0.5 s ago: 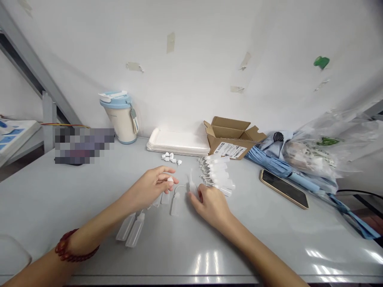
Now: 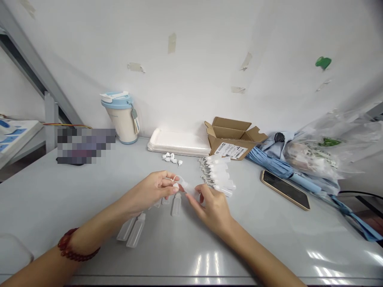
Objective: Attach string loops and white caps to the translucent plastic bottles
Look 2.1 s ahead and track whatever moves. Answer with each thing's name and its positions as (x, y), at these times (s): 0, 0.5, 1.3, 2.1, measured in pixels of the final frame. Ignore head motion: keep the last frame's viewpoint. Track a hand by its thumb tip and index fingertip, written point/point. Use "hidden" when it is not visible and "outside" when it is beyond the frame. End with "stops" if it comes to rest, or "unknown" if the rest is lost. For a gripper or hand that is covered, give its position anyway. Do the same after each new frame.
translucent plastic bottle: (186, 187) (190, 192) stops
left hand: (181, 187)/(179, 181) (182, 188)/(182, 181) (185, 188)/(180, 204) (185, 189)/(178, 206)

